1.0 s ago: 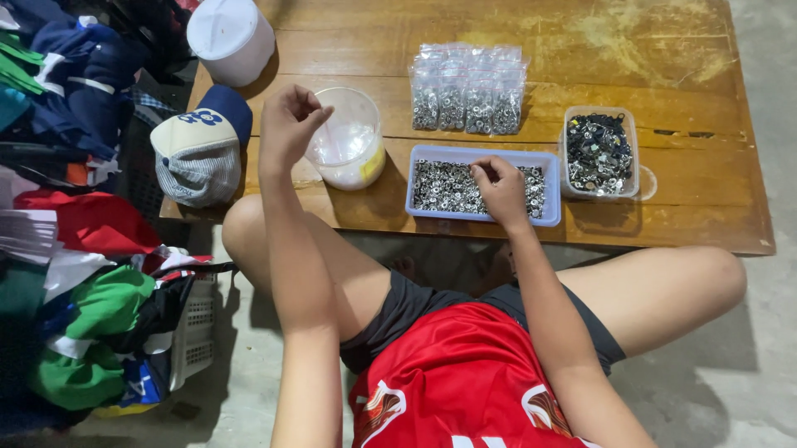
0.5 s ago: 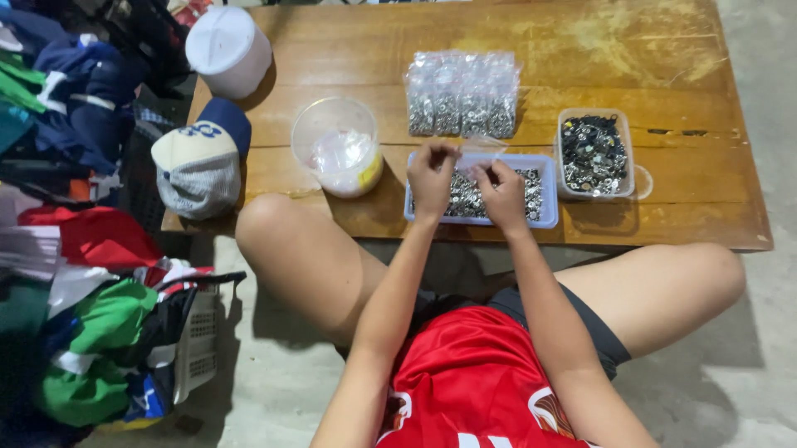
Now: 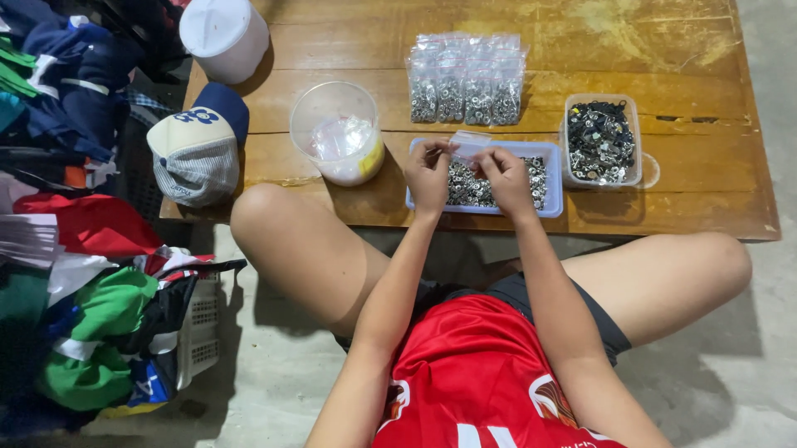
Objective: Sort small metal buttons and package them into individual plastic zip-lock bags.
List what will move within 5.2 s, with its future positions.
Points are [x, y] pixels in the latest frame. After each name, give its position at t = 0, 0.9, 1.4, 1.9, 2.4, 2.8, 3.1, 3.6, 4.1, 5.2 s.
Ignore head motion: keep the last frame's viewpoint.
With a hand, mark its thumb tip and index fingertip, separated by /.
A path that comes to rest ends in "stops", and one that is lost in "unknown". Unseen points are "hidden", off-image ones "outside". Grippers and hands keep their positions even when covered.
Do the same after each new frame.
small clear zip-lock bag: [468, 146] [486, 140] [484, 132] [486, 136] [479, 131] [479, 136] [473, 137] [478, 144] [479, 155] [477, 171]
left hand: [451, 148]/[447, 147] [463, 158]/[467, 149] [480, 166]/[475, 156] [476, 166]/[479, 161] [476, 162]/[478, 161] [479, 162]/[476, 156] [478, 161]/[478, 155] [473, 160]/[475, 153] [472, 165]/[475, 164] [495, 189]/[488, 144]
right hand: [480, 153]/[471, 162] [495, 148]/[484, 152] [483, 160]/[475, 143] [488, 163]/[482, 140] [489, 154]/[481, 150] [483, 155]/[480, 160] stops

